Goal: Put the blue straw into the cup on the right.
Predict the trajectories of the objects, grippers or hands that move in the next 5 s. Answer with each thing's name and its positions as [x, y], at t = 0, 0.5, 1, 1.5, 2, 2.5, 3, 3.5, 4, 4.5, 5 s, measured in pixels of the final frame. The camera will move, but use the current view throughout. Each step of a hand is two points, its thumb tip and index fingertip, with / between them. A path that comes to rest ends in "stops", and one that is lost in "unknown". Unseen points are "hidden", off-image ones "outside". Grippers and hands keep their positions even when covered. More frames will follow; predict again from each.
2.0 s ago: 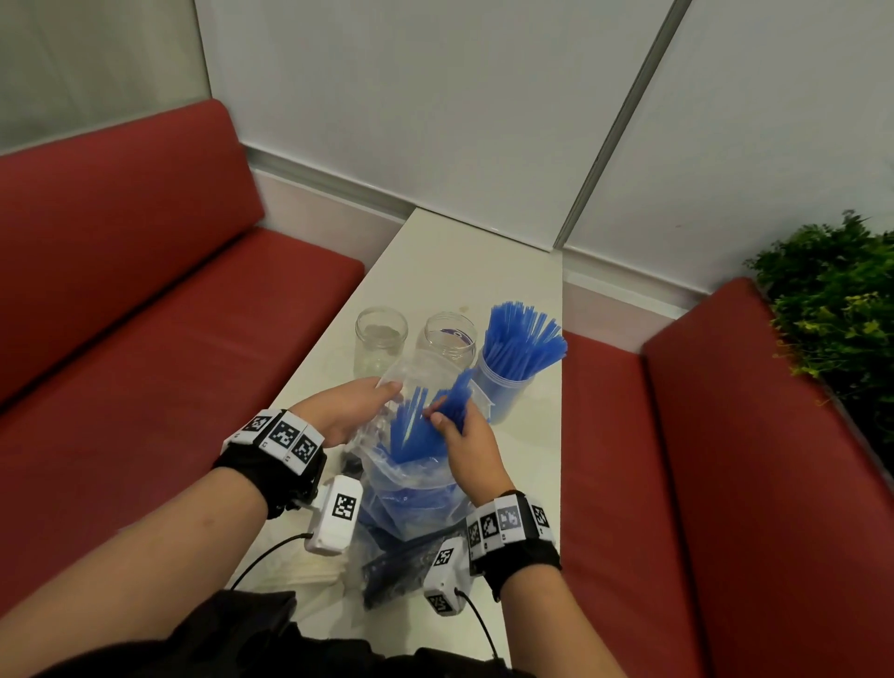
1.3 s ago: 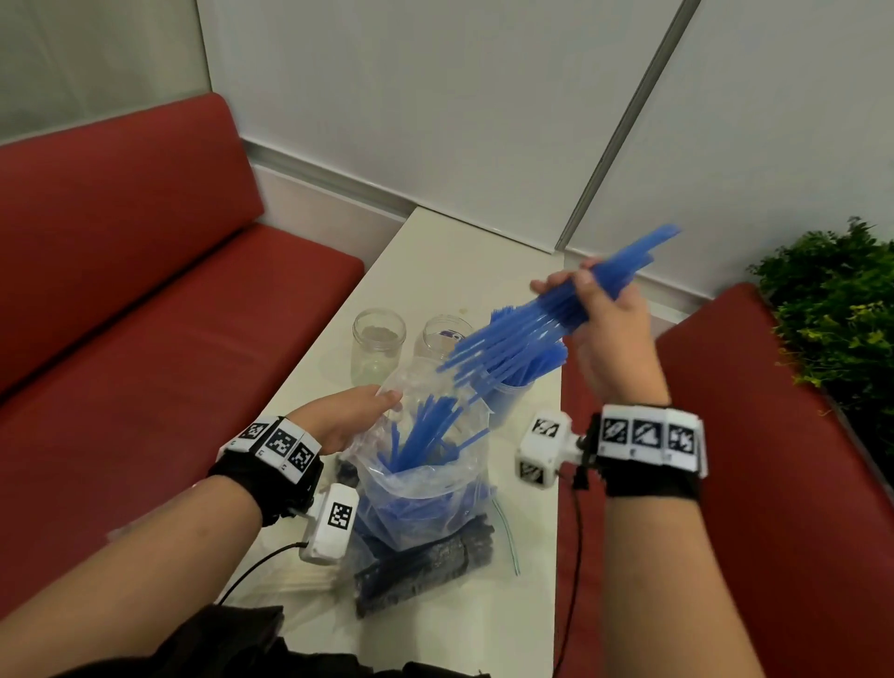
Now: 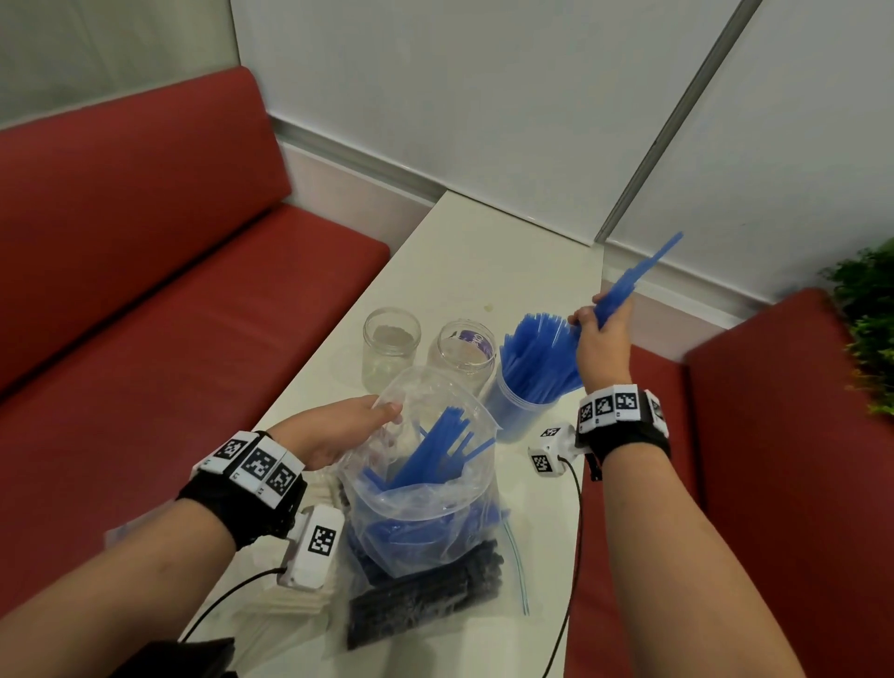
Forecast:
clear plastic bag: [422, 482] [421, 480] [422, 482] [421, 481] [421, 481] [418, 502] [419, 510] [411, 514] [422, 499] [426, 484] [425, 488]
bunch of blue straws: [594, 319] [563, 341] hidden hidden hidden hidden hidden hidden hidden hidden hidden
bunch of blue straws: hidden hidden hidden hidden hidden hidden [452, 468] [433, 482] [445, 463] [468, 431] [654, 284]
left hand: [399, 401]/[402, 425] [398, 400]/[402, 424] [398, 403]/[403, 429] [399, 403]/[402, 430] [398, 406]/[401, 430] [410, 454]/[405, 438] [417, 472]/[425, 444] [419, 423]/[428, 444] [417, 407]/[424, 428] [415, 405]/[421, 429] [410, 402]/[417, 427]
right hand: [588, 310]/[593, 300] [591, 282]/[586, 282] [590, 297]/[598, 281] [523, 316]/[559, 290] [552, 333]/[547, 312] [470, 422]/[464, 442] [423, 475]/[454, 465] [419, 477]/[442, 459] [451, 434]/[461, 421] [496, 372]/[480, 378] [710, 261]/[707, 256]

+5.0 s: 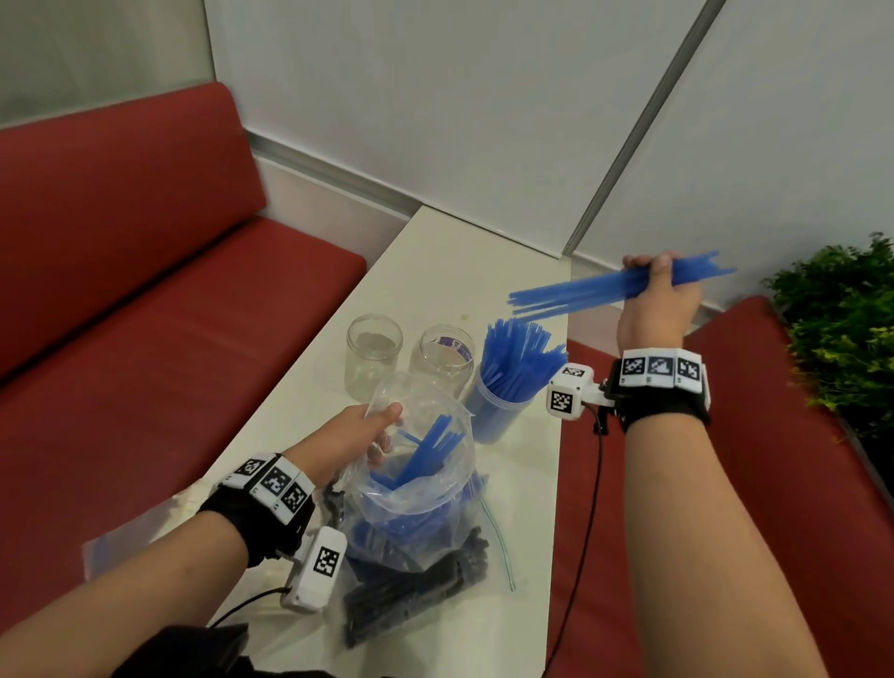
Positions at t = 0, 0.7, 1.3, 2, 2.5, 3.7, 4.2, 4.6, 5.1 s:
clear plastic bag: [412, 481] [415, 481] [414, 480] [411, 505] [413, 502] [407, 492] [405, 486] [411, 490] [412, 493]
bunch of blue straws: [615, 287] [533, 354] hidden hidden hidden hidden hidden hidden hidden
bunch of blue straws: hidden hidden hidden [432, 477] [431, 490] [390, 499] [408, 480] [435, 465] [476, 407]
left hand: [396, 400]/[403, 424] [400, 400]/[405, 426] [404, 404]/[407, 427] [404, 420]/[418, 441] [405, 436]/[412, 457] [374, 478]/[384, 437] [348, 451]/[379, 427] [376, 443]/[394, 430] [360, 453]/[389, 438]
right hand: [661, 266]/[659, 262] [533, 325]/[534, 321] [514, 313]/[531, 298] [419, 478]/[434, 481] [423, 488]/[434, 451] [386, 513]/[391, 474] [389, 478]/[389, 485] [419, 448]/[419, 447] [495, 352]/[486, 355]

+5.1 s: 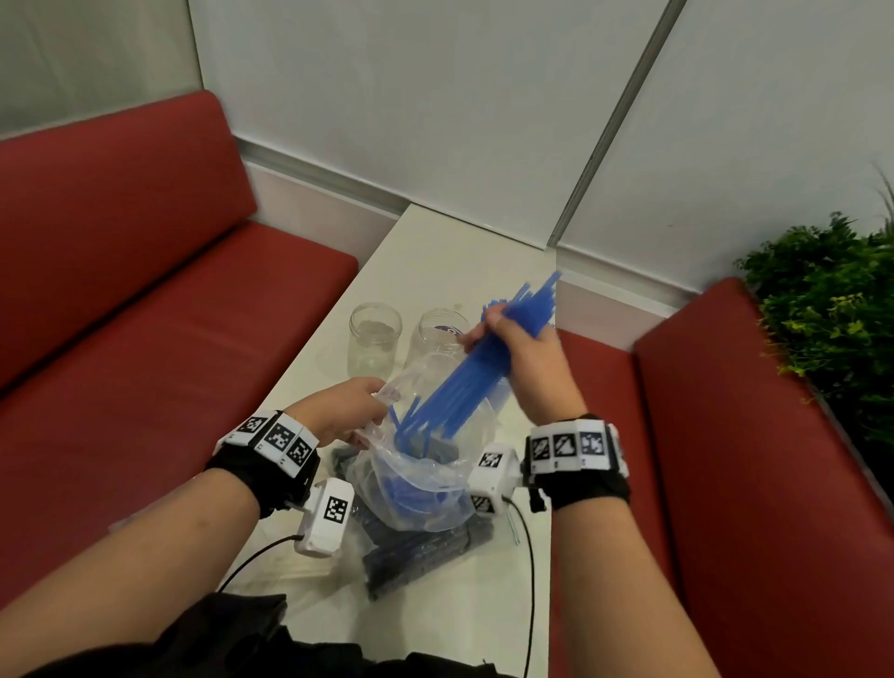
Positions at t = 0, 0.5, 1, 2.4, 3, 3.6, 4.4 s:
bunch of blue straws: [478, 366] [554, 316] [554, 290] hidden hidden hidden hidden
left hand: [372, 420]/[398, 408] [377, 412]/[398, 401] [380, 416]/[404, 408] [390, 418]/[409, 415] [387, 420]/[408, 417] [386, 459]/[397, 449] [396, 449]/[377, 393]
right hand: [492, 317]/[484, 320] [561, 253]/[567, 263] [544, 247]/[554, 264] [493, 310]/[501, 305] [502, 313]/[522, 295] [400, 481]/[425, 468] [397, 455]/[397, 459]

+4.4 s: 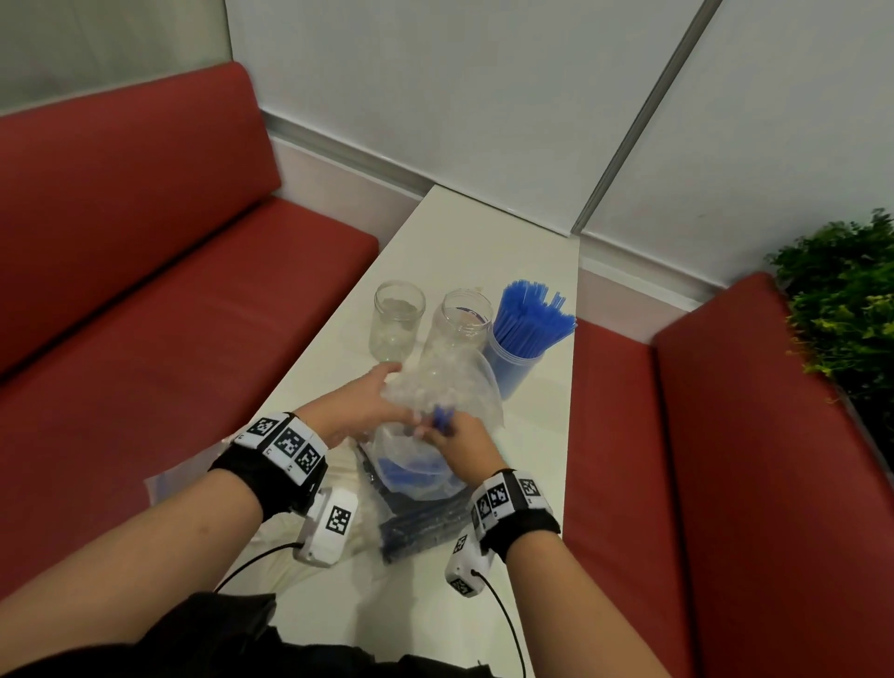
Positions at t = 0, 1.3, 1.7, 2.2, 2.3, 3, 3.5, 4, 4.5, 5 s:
clear plastic bag: [430, 428] [435, 435] [448, 419] [441, 416] [442, 414] [447, 410] [447, 412] [451, 415] [454, 416] [457, 419]
bunch of blue straws: [439, 424] [437, 430] [456, 414] [488, 377] [484, 377] [558, 301] [551, 296] hidden hidden hidden
left hand: [421, 421]/[402, 368] [398, 396]/[414, 375] [402, 380]/[415, 370] [407, 370]/[419, 366] [413, 363]/[423, 362] [412, 363]/[416, 366] [408, 376]/[417, 375] [413, 377]/[424, 378] [422, 384]/[427, 376] [408, 410]/[434, 386]
right hand: [420, 428]/[419, 432] [417, 440]/[427, 421] [430, 419]/[426, 417] [468, 347]/[466, 359] [465, 344]/[462, 365] [548, 254]/[553, 280] [542, 257]/[548, 282] [548, 268]/[543, 261] [513, 300]/[533, 284] [431, 439]/[428, 409]

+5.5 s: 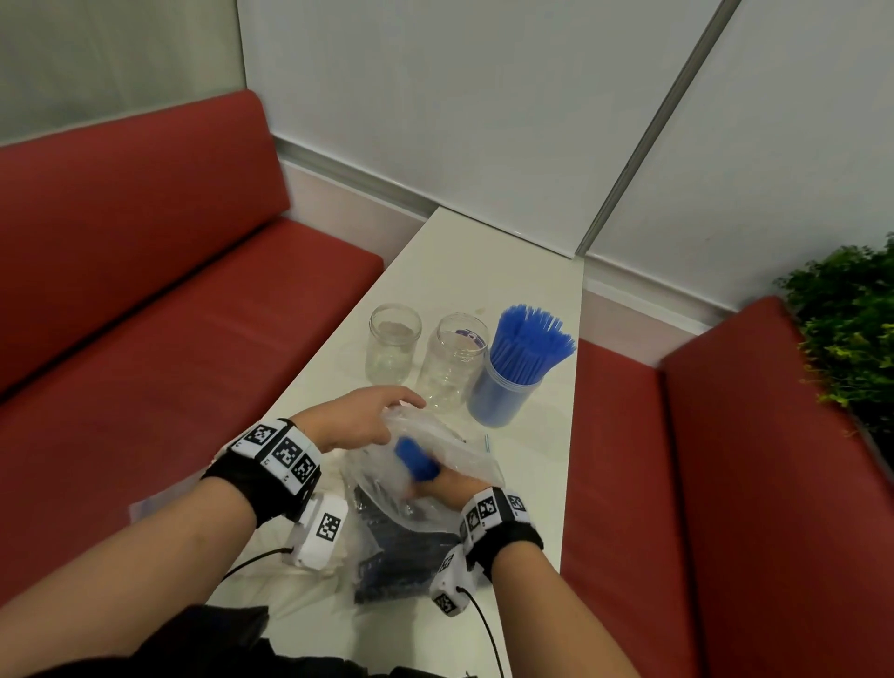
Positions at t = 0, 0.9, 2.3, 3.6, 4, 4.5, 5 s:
clear plastic bag: [423, 467] [445, 480] [438, 494] [439, 504] [421, 505] [418, 506] [413, 492]
bunch of blue straws: [418, 461] [447, 453] [556, 327] hidden hidden hidden hidden
bunch of blue straws: hidden hidden [426, 515] [431, 516] [429, 518] [420, 489] [425, 478]
left hand: [378, 438]/[423, 406] [444, 392]/[427, 394] [426, 403]/[414, 407] [431, 416]/[418, 416] [406, 434]/[403, 435] [397, 449]/[399, 449] [409, 399]/[403, 411]
right hand: [407, 492]/[415, 460] [425, 452]/[428, 460] [551, 274]/[556, 304] [514, 328]/[542, 311] [427, 477]/[440, 498] [398, 509]/[403, 489] [405, 486]/[412, 496]

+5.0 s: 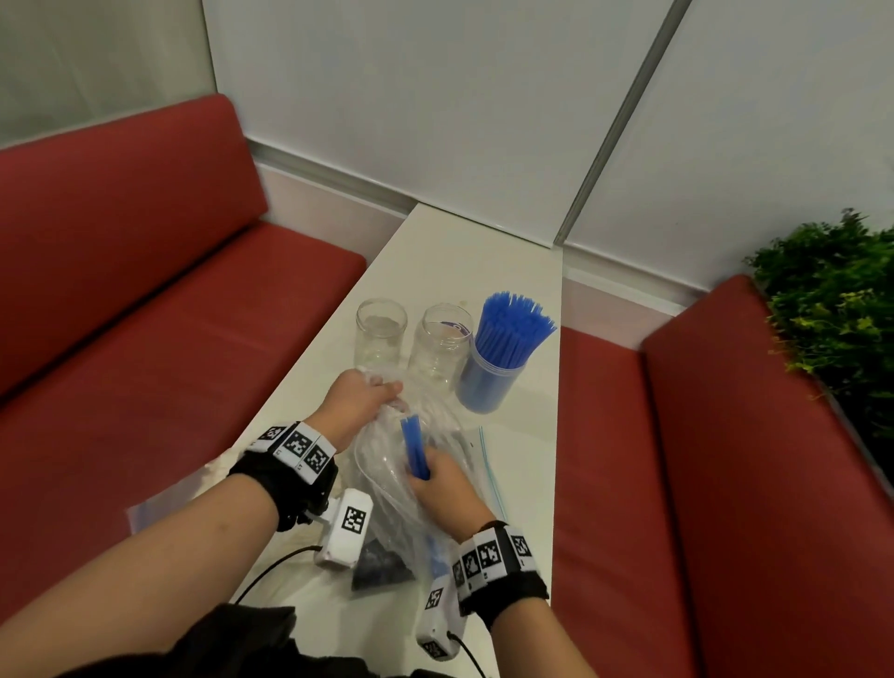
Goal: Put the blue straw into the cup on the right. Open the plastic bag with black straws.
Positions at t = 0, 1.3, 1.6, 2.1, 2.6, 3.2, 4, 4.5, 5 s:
clear plastic bag: [408, 475] [443, 520] [443, 520] [443, 520] [443, 520] [443, 520] [450, 460] [453, 372] [456, 355]
bunch of blue straws: [418, 459] [530, 329] [541, 309] [542, 301] hidden hidden hidden hidden hidden
left hand: [399, 385]/[393, 396] [467, 401]/[486, 375] [476, 382]/[500, 352] [482, 385]/[502, 353] [481, 383]/[500, 358] [484, 385]/[499, 364] [436, 409]/[418, 428] [445, 313]/[447, 313] [317, 193]/[336, 202]
right hand: [399, 468]/[406, 476] [523, 308]/[524, 319] [535, 287]/[536, 298] [535, 282]/[534, 289] [521, 279]/[537, 262] [489, 309]/[510, 289] [505, 384]/[505, 386] [552, 334]/[539, 349] [672, 333]/[647, 324]

